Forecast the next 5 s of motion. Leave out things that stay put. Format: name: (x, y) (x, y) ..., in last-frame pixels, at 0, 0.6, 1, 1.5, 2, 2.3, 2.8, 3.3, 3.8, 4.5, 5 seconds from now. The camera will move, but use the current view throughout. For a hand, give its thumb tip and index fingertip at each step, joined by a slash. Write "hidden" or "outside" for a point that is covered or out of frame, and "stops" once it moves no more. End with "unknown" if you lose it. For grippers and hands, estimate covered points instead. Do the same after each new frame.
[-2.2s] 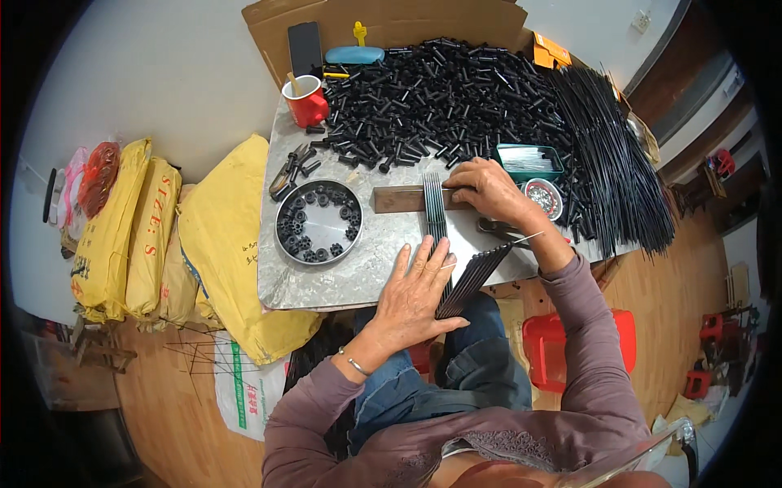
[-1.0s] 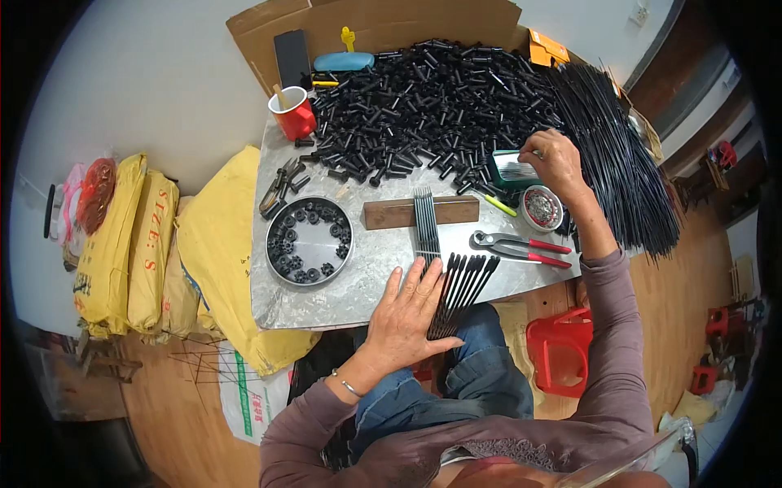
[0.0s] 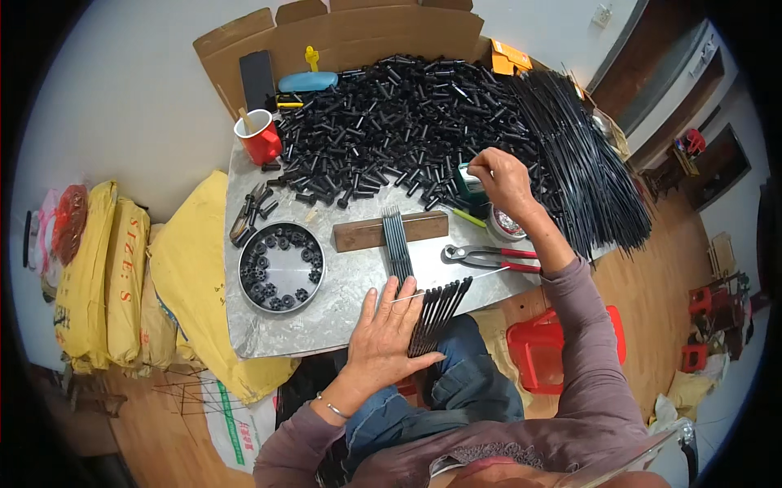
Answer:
right hand: (472, 171)/(476, 170) (416, 210)/(415, 207) (414, 206)/(416, 202) (416, 207)/(414, 206) (413, 208)/(413, 205) (407, 208)/(408, 206) (426, 206)/(424, 202) (424, 212)/(422, 209) (423, 210)/(420, 207) (430, 208)/(429, 205) (483, 181)/(484, 178)

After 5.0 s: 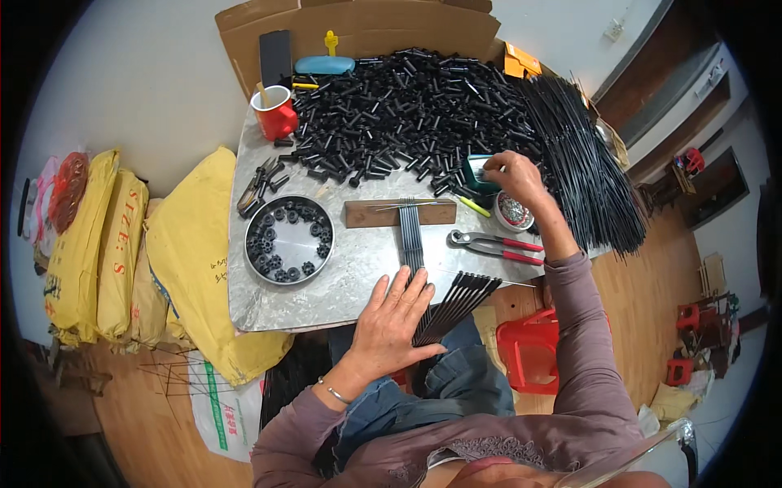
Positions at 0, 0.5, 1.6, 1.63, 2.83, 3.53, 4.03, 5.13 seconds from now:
bundle of black umbrella ribs: (425, 307) (425, 310) (424, 309) (424, 309) hidden (422, 310) (283, 256) (422, 339)
right hand: (490, 175)/(491, 172) (507, 139)/(504, 138) (424, 195)/(421, 189) (424, 195)/(421, 189) (425, 191)/(421, 182) (434, 204)/(415, 192) (414, 319)/(393, 310) (457, 434)/(441, 421)

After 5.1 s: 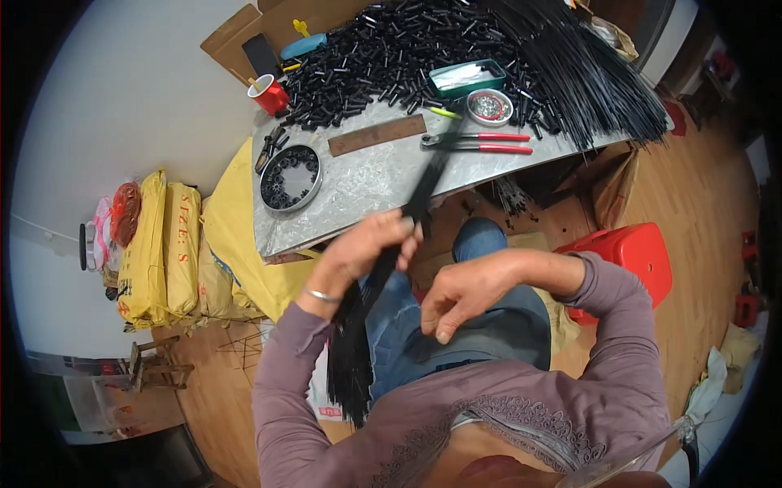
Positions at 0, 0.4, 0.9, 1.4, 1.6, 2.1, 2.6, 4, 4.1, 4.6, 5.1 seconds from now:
bundle of black umbrella ribs: (397, 238) (417, 226) (421, 251) (451, 264) (447, 286) (450, 286) (449, 288) (474, 263) (474, 264) (465, 267) (456, 262)
thin metal wire: hidden hidden (416, 231) (426, 234) (430, 235) (432, 236) (432, 237) hidden hidden (463, 240) (456, 239)
thin metal wire: hidden hidden (401, 232) (413, 232) (417, 232) (425, 232) (429, 231) hidden hidden (460, 229) (452, 230)
left hand: (412, 230)/(419, 241) (419, 232)/(428, 234) (422, 246)/(433, 241) (436, 236)/(464, 246) (443, 241)/(451, 243) (449, 238)/(452, 224) (444, 244)/(452, 239) (442, 38)/(441, 35) (437, 33)/(435, 28) (374, 64)/(367, 54) (371, 72)/(370, 82)
right hand: (441, 336)/(434, 326) (428, 302)/(429, 297) (443, 342)/(441, 335) (514, 180)/(443, 173) (508, 185)/(466, 175) (474, 220)/(476, 217) (475, 226)/(474, 229) (459, 246)/(446, 251) (458, 248)/(446, 252) (450, 244)/(436, 251) (445, 238)/(433, 245)

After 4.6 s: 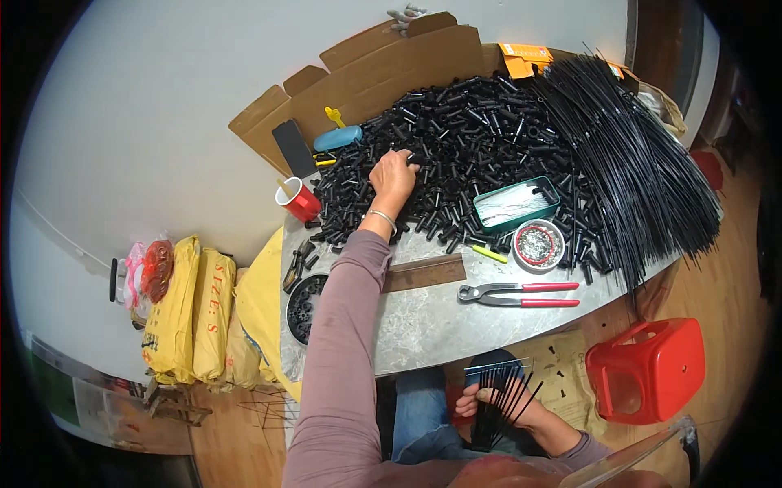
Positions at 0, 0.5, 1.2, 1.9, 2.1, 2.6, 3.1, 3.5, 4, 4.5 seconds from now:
bundle of black umbrella ribs: (491, 412) (482, 408) (459, 442) (456, 438) stops
thin metal wire: (496, 373) (485, 382) (466, 395) (460, 391) (461, 390) (458, 390) (458, 389) (458, 390) (458, 392) (450, 388)
thin metal wire: (494, 366) (482, 375) (463, 389) (457, 385) (458, 385) (454, 384) (455, 383) (456, 383) (456, 384) (446, 383)
black plastic umbrella runner: hidden hidden (420, 381) (415, 379) (415, 378) (405, 378) (405, 377) (400, 380) (413, 397) (406, 395)
black plastic umbrella runner: hidden hidden (435, 402) (429, 402) (431, 401) (431, 392) (433, 391) (430, 395) (433, 386) (427, 386)
left hand: (417, 168)/(410, 155) (410, 200)/(409, 209) (428, 384)/(435, 378) (426, 384)/(432, 376) (428, 383)/(433, 374) (423, 380)/(425, 371) (428, 381)/(427, 373) (424, 386)/(423, 379) (431, 399)/(432, 384) (431, 402)/(427, 387)
right hand: (480, 390)/(465, 392) (475, 385)/(463, 386) (452, 419)/(441, 411) (450, 414)/(441, 406) (451, 412)/(442, 406) (447, 413)/(442, 409) (447, 412)/(443, 409) (444, 415)/(443, 399) (442, 415)/(436, 404) (437, 424)/(439, 419)

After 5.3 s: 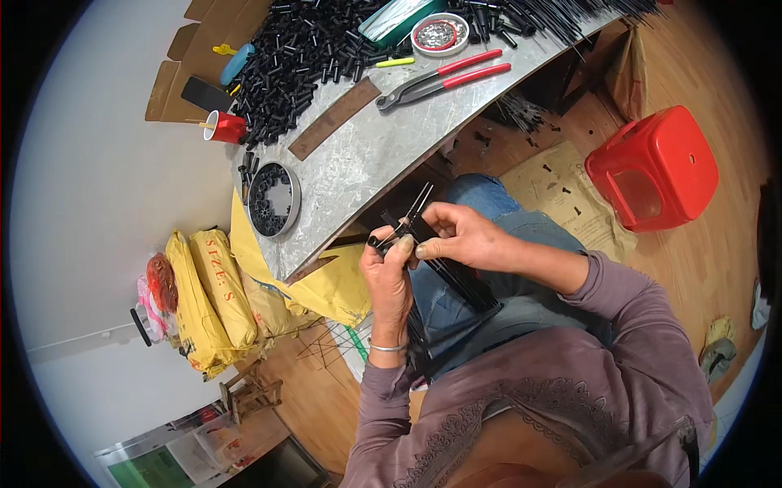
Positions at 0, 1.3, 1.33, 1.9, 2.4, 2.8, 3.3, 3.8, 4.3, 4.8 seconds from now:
black plastic umbrella runner: (378, 245) (383, 184) (385, 184) (381, 189) (388, 186) (386, 188) (379, 191) (378, 200) (381, 200) (389, 174)
black plastic umbrella runner: (393, 223) hidden hidden (405, 213) (407, 214) (409, 212) (400, 212) (398, 219) (403, 221) (409, 199)
left hand: (403, 238)/(398, 226) (394, 196)/(400, 170) (397, 195)/(400, 170) (381, 198)/(394, 175) (388, 198)/(393, 177) (388, 198)/(395, 180) (373, 211)/(392, 195) (412, 233)/(402, 212) (412, 239)/(407, 207) (400, 288)/(389, 225)
right hand: (414, 251)/(421, 245) (417, 238)/(420, 231) (416, 239)/(419, 232) (418, 235)/(418, 229) (417, 234)/(417, 225) (419, 230)/(418, 223) (417, 232)/(414, 227) (420, 246)/(428, 243) (421, 248)/(414, 243) (417, 226)/(402, 213)

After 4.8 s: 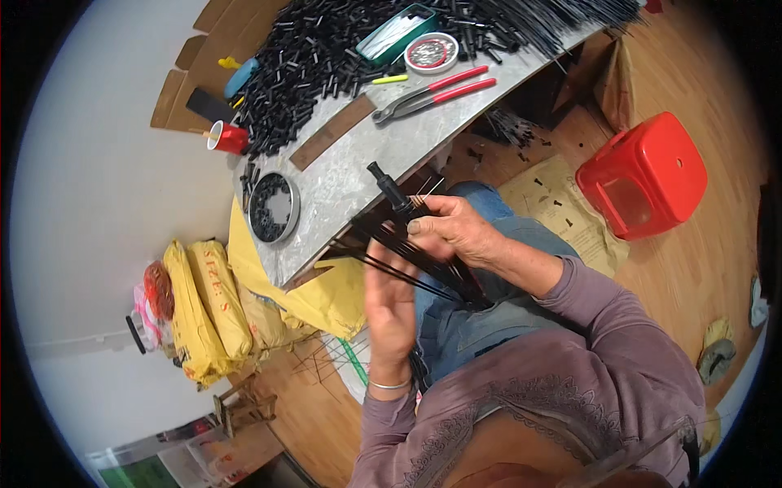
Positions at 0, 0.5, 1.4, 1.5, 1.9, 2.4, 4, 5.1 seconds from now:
bundle of black umbrella ribs: (437, 262) (413, 270) (414, 277) (414, 278) (405, 279) (400, 277) (409, 267) (397, 267)
black plastic umbrella runner: (384, 182) (364, 200) (363, 215) (366, 215) (359, 224) (362, 218) (357, 207) (350, 216)
black plastic umbrella runner: (402, 205) (383, 221) (381, 235) (385, 235) (380, 241) (386, 240) hidden hidden
red-handled pincers: (431, 95) (431, 95) (431, 95) (431, 95) (431, 95) (431, 95) (431, 95) (449, 143)
left hand: (393, 281)/(384, 227) (391, 231)/(376, 214) (393, 244)/(380, 224) (392, 243)/(383, 226) (381, 247)/(370, 224) (378, 247)/(387, 225) (368, 228)/(392, 212) (358, 237)/(391, 225)
right hand: (410, 229)/(396, 218) (399, 240)/(392, 215) (400, 265)/(425, 255) (402, 266)/(424, 255) (397, 263)/(414, 261) (396, 261)/(413, 247) (403, 211)/(405, 223) (465, 166)/(474, 151)

